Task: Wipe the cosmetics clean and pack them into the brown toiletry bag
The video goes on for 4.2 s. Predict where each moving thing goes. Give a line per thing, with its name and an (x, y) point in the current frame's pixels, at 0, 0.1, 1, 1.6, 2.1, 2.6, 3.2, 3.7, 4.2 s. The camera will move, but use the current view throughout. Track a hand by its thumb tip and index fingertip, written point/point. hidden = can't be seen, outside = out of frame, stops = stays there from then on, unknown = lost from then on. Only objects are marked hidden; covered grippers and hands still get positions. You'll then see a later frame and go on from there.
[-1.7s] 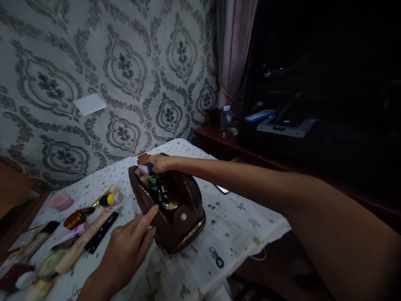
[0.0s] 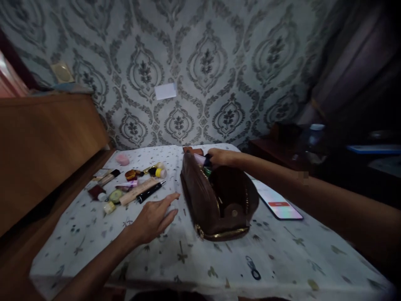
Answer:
round clear jar with pink lid: (122, 159) (122, 159) (122, 159) (122, 159) (127, 163) (131, 167) (122, 168) (133, 158) (150, 196)
white wipe: hidden hidden (91, 187) hidden hidden hidden hidden (130, 167) (145, 181)
small round pink puff: hidden hidden hidden hidden hidden hidden (132, 169) (145, 163) (145, 163)
left hand: (174, 209)/(179, 196) (161, 205)/(165, 196) (87, 172)/(93, 173) (112, 151)/(112, 153) unknown

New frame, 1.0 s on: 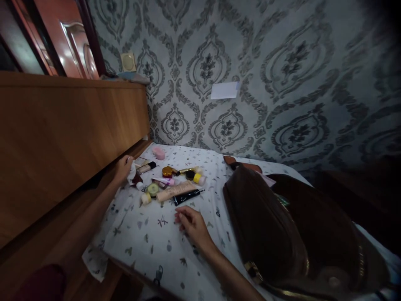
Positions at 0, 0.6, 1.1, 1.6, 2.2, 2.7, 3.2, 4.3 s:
round clear jar with pink lid: (159, 153) (159, 153) (162, 158) (166, 163) (159, 162) (174, 156) (194, 205) (197, 201)
white wipe: (132, 173) hidden hidden hidden hidden (168, 164) (186, 185) hidden
small round pink puff: hidden hidden hidden hidden (169, 166) (186, 164) (186, 164) (167, 154)
small amber jar: (167, 171) (167, 171) (167, 171) (167, 171) (167, 171) (167, 171) (167, 171) (168, 162)
left hand: (132, 158)/(135, 160) (152, 142)/(151, 144) unknown

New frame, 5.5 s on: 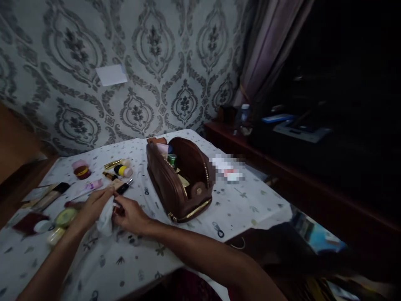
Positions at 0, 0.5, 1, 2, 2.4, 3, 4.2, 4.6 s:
round clear jar with pink lid: (118, 210) (122, 206) (123, 207) (123, 210) (117, 211) (123, 208) (119, 206) (124, 198)
white wipe: (106, 217) (115, 209) (120, 197) (114, 202) (110, 198) (114, 198) (109, 196) (110, 198)
left hand: (118, 188)/(116, 198) (115, 193)/(121, 188) (116, 203)/(123, 194) (108, 197)/(114, 202) (102, 196)/(112, 199) (109, 197)/(115, 200) (103, 196)/(112, 191) (107, 199)/(114, 189)
right hand: (108, 218)/(105, 205) (113, 212)/(109, 199) (111, 208)/(111, 203) (116, 216)/(119, 215) (117, 214)/(121, 205) (122, 205)/(124, 194) (115, 207)/(121, 203) (124, 192)/(123, 194)

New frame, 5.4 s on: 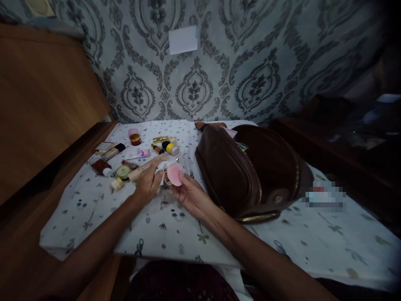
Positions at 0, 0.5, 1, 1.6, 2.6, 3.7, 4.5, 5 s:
white wipe: (162, 169) (161, 167) (175, 172) (167, 178) (166, 181) (160, 172) (159, 181) (160, 172)
left hand: (161, 170)/(165, 162) (159, 168)/(165, 162) (169, 183)/(180, 174) (162, 185)/(169, 188) (166, 180)/(172, 177) (163, 171)/(168, 165) (163, 183)/(169, 186) (165, 172)/(170, 166)
right hand: (175, 171)/(174, 173) (173, 174)/(173, 172) (186, 164)/(175, 169) (189, 164)/(179, 170) (184, 166)/(177, 169) (166, 189)/(174, 168) stops

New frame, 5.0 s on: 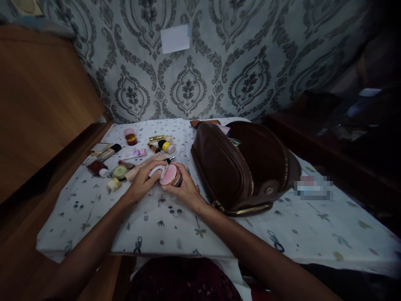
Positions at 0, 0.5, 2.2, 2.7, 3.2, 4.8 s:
round clear jar with pink lid: (171, 176) hidden (162, 183) (163, 182) (161, 183) (164, 187)
white wipe: (157, 171) (162, 179) (151, 168) (149, 168) (148, 169) hidden
left hand: (161, 170)/(167, 164) (167, 180)/(177, 173) (162, 164)/(160, 164) (158, 163)/(157, 163) (161, 168)/(162, 165) unknown

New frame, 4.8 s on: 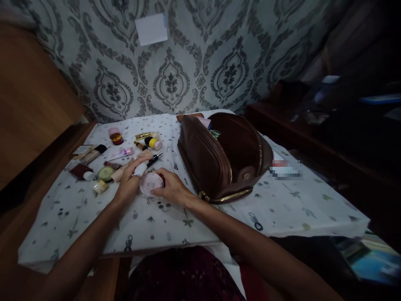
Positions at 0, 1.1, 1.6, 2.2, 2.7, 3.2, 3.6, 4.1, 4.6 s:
round clear jar with pink lid: (152, 184) (159, 163) (161, 165) (166, 159) (194, 150) (241, 109) hidden hidden hidden
white wipe: hidden hidden (143, 173) (148, 175) (145, 162) (179, 165) (182, 187) (184, 196) (180, 194)
right hand: (152, 193)/(154, 181) (155, 167)/(157, 158) (157, 164)/(164, 150) (164, 157)/(165, 147) (194, 153)/(193, 139) (244, 112)/(245, 103) (231, 115)/(227, 113) (217, 139)/(212, 129) (213, 140)/(213, 128)

